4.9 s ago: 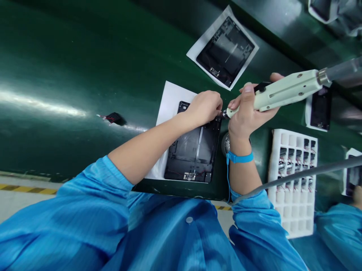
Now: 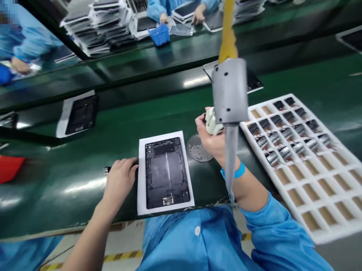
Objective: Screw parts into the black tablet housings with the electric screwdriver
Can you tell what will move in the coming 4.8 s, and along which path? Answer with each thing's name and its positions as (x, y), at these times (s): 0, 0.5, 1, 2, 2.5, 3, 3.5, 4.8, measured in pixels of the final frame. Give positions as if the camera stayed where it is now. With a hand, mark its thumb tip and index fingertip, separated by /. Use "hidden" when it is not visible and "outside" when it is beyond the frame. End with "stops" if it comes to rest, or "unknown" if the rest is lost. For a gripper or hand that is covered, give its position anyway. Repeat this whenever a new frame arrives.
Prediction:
pale green electric screwdriver: (214, 120) (220, 119) (227, 117) (212, 119) (189, 110) (183, 115) (223, 108) (187, 112)
small black part with wires: (108, 170) (178, 143) hidden hidden hidden hidden hidden hidden
left hand: (136, 164)/(138, 165) (180, 139)/(180, 142) (180, 137)/(181, 141) (183, 135)/(185, 139) stops

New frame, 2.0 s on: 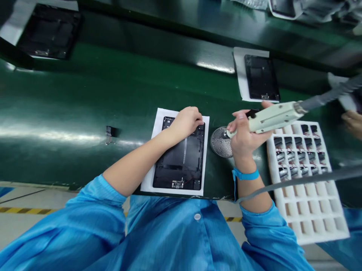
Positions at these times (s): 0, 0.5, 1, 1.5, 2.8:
pale green electric screwdriver: (271, 118) (246, 98) (239, 100) (291, 111) (243, 98)
right hand: (243, 113)/(261, 103) (216, 101)/(237, 85) (212, 102)/(228, 88) (258, 102)/(278, 96) (214, 96)/(235, 87)

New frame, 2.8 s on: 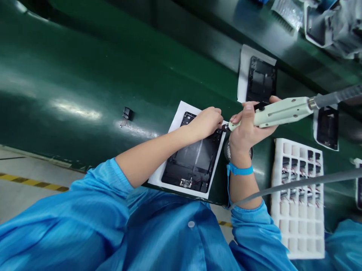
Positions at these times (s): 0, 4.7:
pale green electric screwdriver: (277, 114) (293, 142)
black tablet housing on white sheet: (192, 154) (238, 72)
left hand: (218, 123)/(216, 129) (198, 70)/(199, 64)
right hand: (249, 104)/(269, 100) (275, 129)/(282, 128)

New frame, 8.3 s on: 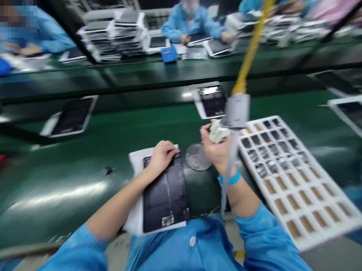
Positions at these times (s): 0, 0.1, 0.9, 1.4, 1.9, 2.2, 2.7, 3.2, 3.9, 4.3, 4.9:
pale green electric screwdriver: (219, 131) (213, 133) (222, 130) (218, 130) (215, 130) (193, 130) (186, 132) (189, 131) (205, 128) (219, 122) (218, 122)
left hand: (177, 150)/(176, 155) (175, 150)/(175, 154) (180, 150)/(179, 154) (182, 149)/(183, 152) stops
right hand: (199, 130)/(205, 125) (196, 130)/(201, 127) (196, 126)/(208, 118) (195, 129)/(209, 125) (194, 130)/(207, 124) (173, 131)/(186, 119) (166, 134)/(180, 125) (170, 133)/(182, 121) (183, 128)/(195, 121) (201, 121)/(210, 114) (198, 121)/(211, 115)

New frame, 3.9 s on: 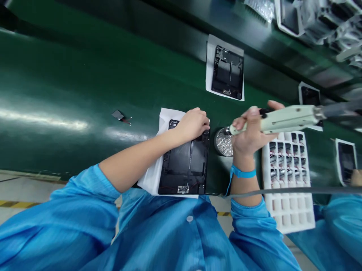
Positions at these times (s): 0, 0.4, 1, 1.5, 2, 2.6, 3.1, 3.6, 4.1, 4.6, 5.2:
pale green electric screwdriver: (283, 120) (284, 119) (282, 118) (288, 123) (250, 115) (248, 118) (241, 117) (250, 121) (266, 124) (270, 125) (267, 124)
left hand: (207, 127)/(205, 129) (207, 126)/(206, 130) (208, 126)/(206, 129) (208, 126)/(206, 129) (206, 125)/(206, 129) (207, 131)/(203, 133) (212, 134)/(204, 131) (208, 131)/(204, 134) (207, 130)/(208, 135) (208, 136)/(207, 137) (205, 134)/(213, 129)
right hand: (252, 107)/(264, 105) (262, 107)/(275, 105) (260, 106)/(272, 105) (263, 106)/(279, 98) (224, 106)/(238, 101) (230, 103)/(236, 98) (219, 105)/(232, 98) (233, 106)/(239, 102) (242, 108)/(255, 106) (244, 111)/(258, 106) (240, 111)/(253, 106)

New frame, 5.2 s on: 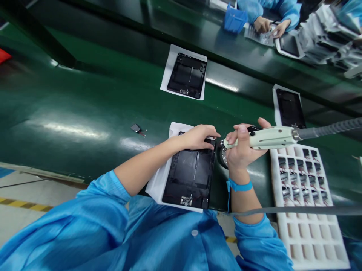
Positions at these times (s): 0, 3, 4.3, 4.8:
pale green electric screwdriver: (269, 139) (278, 147) hidden (257, 145)
black tablet housing on white sheet: (189, 172) (190, 171) (183, 161) (207, 151)
left hand: (211, 146)/(219, 142) (185, 167)/(183, 155) (176, 154)/(168, 144) (194, 148)/(181, 132)
right hand: (242, 126)/(255, 122) (257, 131)/(261, 128) unknown

